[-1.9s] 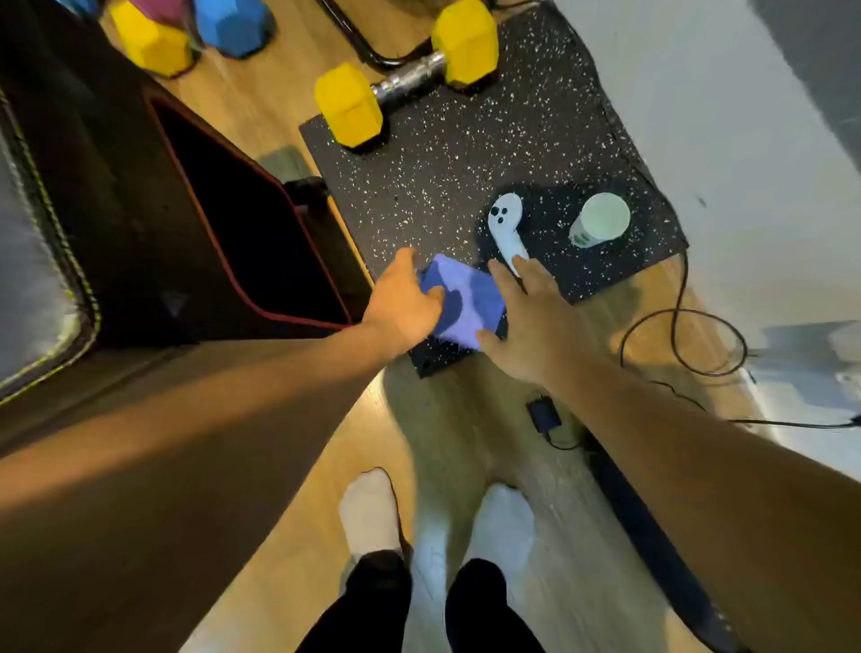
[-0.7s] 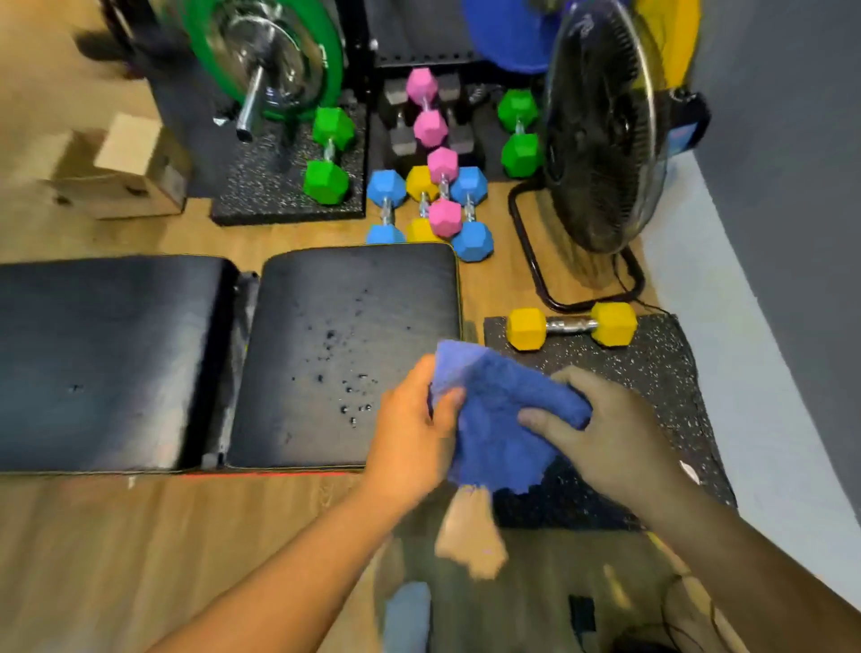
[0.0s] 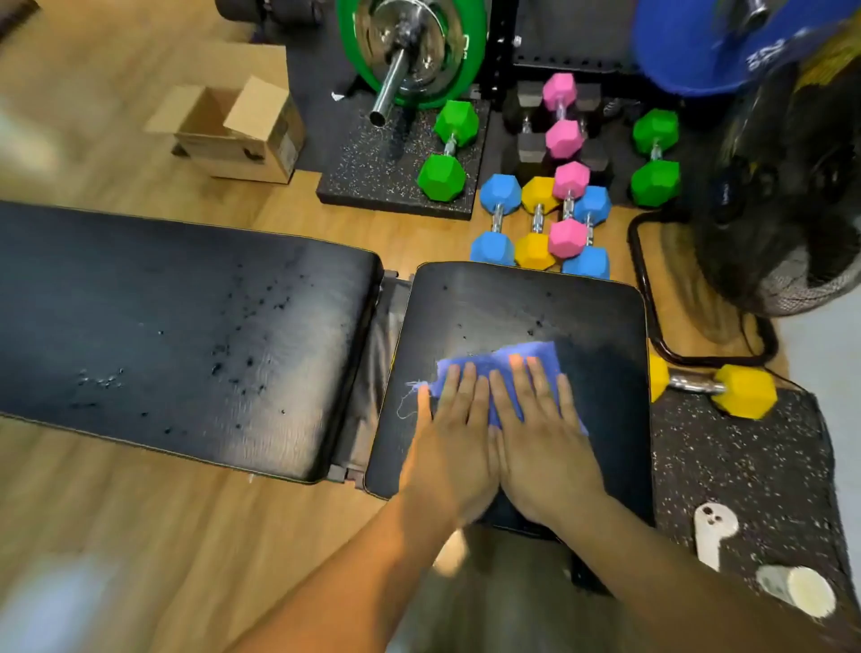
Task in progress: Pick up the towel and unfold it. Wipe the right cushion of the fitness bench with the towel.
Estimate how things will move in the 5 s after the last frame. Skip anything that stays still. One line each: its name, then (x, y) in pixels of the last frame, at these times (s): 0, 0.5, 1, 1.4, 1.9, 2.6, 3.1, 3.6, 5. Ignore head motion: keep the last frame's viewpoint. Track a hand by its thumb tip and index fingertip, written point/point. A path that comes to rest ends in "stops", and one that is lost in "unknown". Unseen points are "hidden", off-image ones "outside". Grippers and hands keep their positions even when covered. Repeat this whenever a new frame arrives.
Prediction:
blue towel: (498, 384) (490, 292) (475, 381) (464, 289) (453, 415) (478, 431) (525, 399) (594, 289) (426, 283)
left hand: (490, 423)/(480, 375) (481, 312)/(478, 273) (456, 419)/(450, 377) (437, 316)/(436, 279) (436, 447)/(434, 404) (461, 463)/(461, 419) (508, 444)/(514, 392) (581, 315)/(579, 279) (429, 333)/(412, 302)
right hand: (497, 428)/(504, 381) (485, 313)/(490, 266) (466, 420)/(477, 370) (447, 316)/(460, 281) (443, 446)/(448, 406) (474, 474)/(479, 421) (517, 443)/(532, 400) (587, 314)/(601, 282) (418, 314)/(412, 297)

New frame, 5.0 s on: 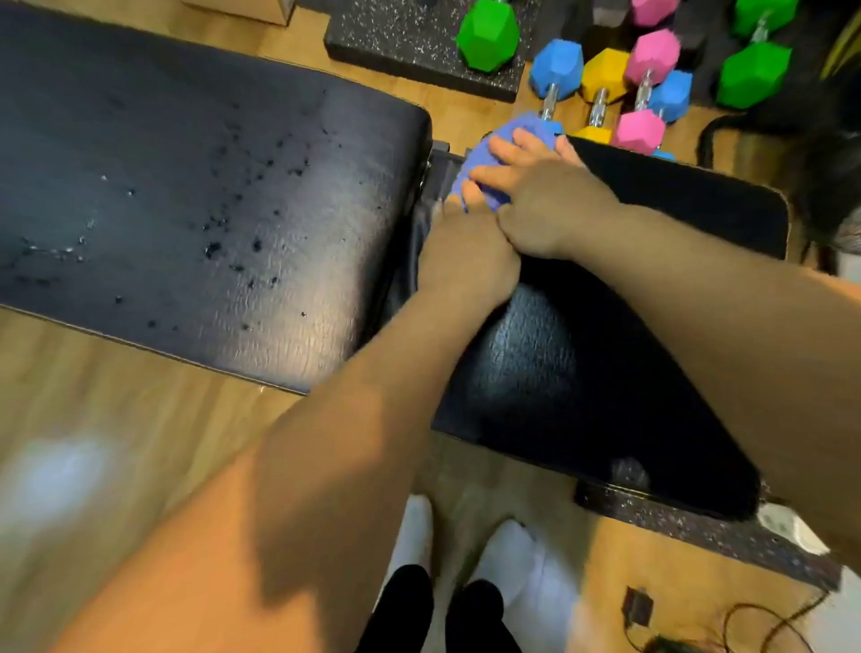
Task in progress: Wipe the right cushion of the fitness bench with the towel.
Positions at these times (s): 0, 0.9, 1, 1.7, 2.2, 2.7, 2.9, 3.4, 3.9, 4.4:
blue towel: (500, 159) (555, 128) (598, 136) (767, 312) (777, 218) (747, 392) (763, 256) (705, 475) (449, 390) (528, 399)
left hand: (498, 230)/(475, 186) (554, 136)/(545, 143) (595, 149)/(577, 156) (769, 373)/(767, 312) (761, 273)/(785, 207) (756, 460)/(757, 378) (765, 318)/(763, 244) (649, 549)/(669, 465) (401, 461)/(399, 401) (546, 468)/(538, 393)
right hand: (488, 200)/(472, 179) (546, 127)/(543, 139) (593, 130)/(595, 151) (772, 371)/(787, 320) (762, 263)/(773, 226) (748, 423)/(750, 367) (772, 292)/(747, 256) (715, 514)/(742, 452) (460, 405)/(448, 370) (563, 427)/(559, 371)

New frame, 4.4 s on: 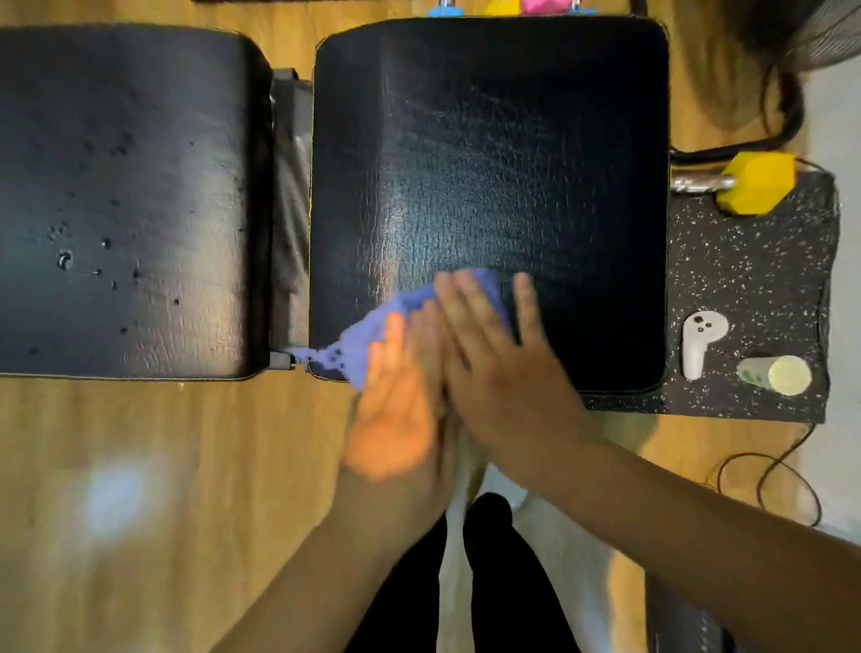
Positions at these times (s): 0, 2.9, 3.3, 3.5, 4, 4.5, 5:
blue towel: (417, 327) hidden hidden hidden (474, 360) (304, 304) (301, 50)

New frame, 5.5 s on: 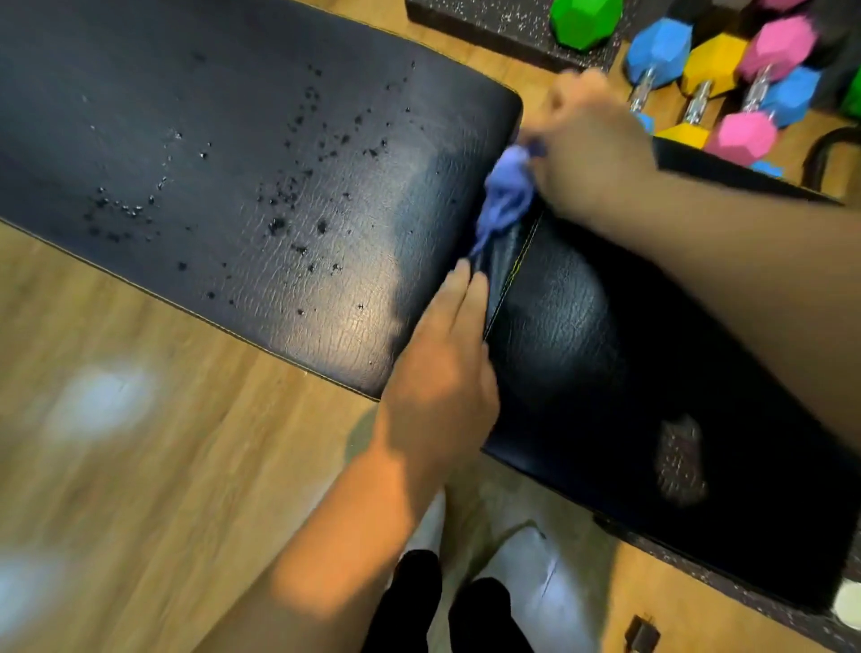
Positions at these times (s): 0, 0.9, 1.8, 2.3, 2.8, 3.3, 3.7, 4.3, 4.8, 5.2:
blue towel: (509, 189) (551, 237) hidden hidden (706, 471) (550, 274) (605, 458) (536, 404) (808, 567) (479, 465)
left hand: (469, 344)/(467, 279) (539, 304)/(548, 233) unknown
right hand: (537, 146)/(537, 136) (557, 289)/(565, 266) outside unknown

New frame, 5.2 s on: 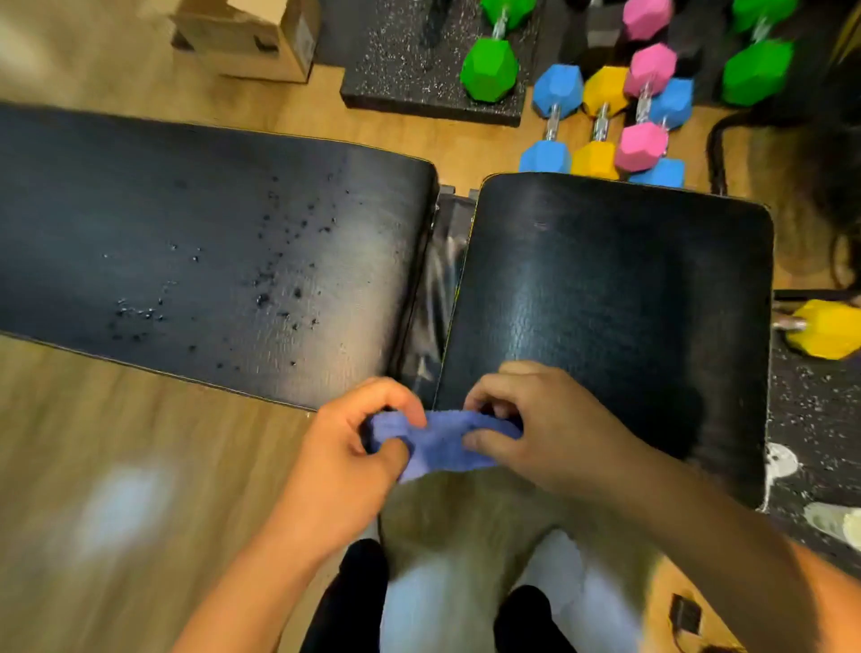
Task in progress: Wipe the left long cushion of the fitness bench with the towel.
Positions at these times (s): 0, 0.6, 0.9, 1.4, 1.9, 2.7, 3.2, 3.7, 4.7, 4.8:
blue towel: (441, 442) (215, 361) (218, 344) (208, 334) (236, 355) (271, 303) (310, 246) (300, 302) (325, 225) (332, 203)
left hand: (399, 450)/(425, 437) (220, 340)/(204, 329) (214, 329)/(184, 309) (156, 351)/(179, 317) (191, 328)/(194, 322) (265, 353)/(268, 312) (289, 245)/(295, 205) (268, 325)/(277, 276) (319, 251)/(312, 199) (329, 222)/(319, 171)
right hand: (469, 435)/(464, 410) (225, 340)/(252, 305) (263, 351)/(252, 324) (288, 301)/(262, 303) (294, 396)/(290, 292) (303, 354)/(289, 334) (315, 261)/(337, 247) (349, 293)/(348, 268) (339, 231)/(375, 183) (347, 210)/(377, 161)

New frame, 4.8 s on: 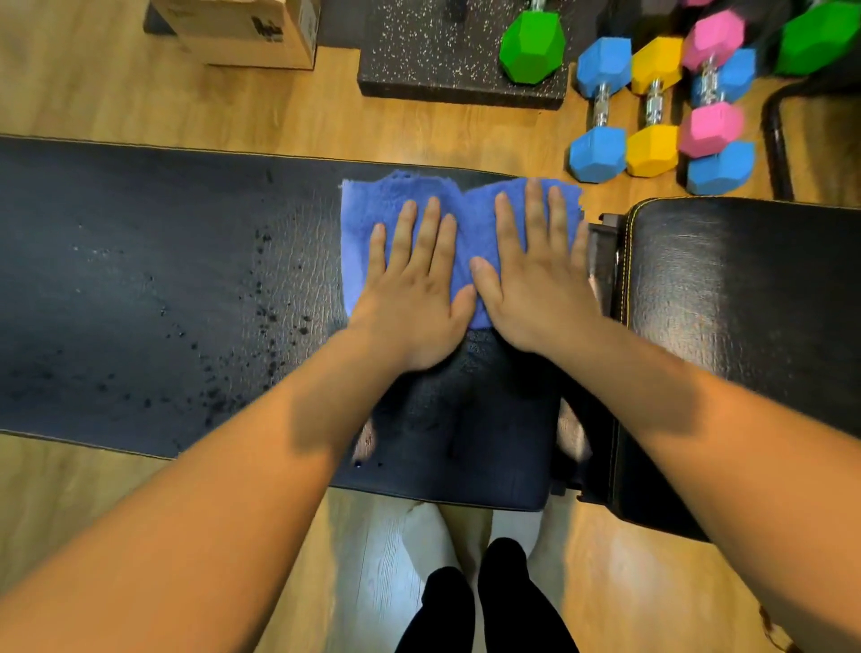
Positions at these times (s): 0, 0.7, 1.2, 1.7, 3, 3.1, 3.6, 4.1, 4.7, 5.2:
blue towel: (460, 250) (449, 423) (446, 217) (448, 442) (419, 432) (428, 427) (442, 363) (496, 288) (508, 291) (403, 239)
left hand: (468, 278)/(439, 212) (456, 480)/(428, 426) (449, 235)/(422, 182) (476, 505)/(421, 476) (466, 515)/(426, 474) (461, 534)/(430, 487) (483, 441)/(428, 394) (531, 348)/(491, 288) (534, 348)/(494, 284) (448, 259)/(392, 211)
right hand: (480, 257)/(509, 194) (469, 459)/(477, 387) (458, 214)/(460, 155) (463, 485)/(424, 426) (424, 451)/(365, 418) (429, 468)/(372, 439) (437, 365)/(392, 322) (518, 259)/(484, 212) (526, 260)/(507, 207) (377, 174)/(378, 168)

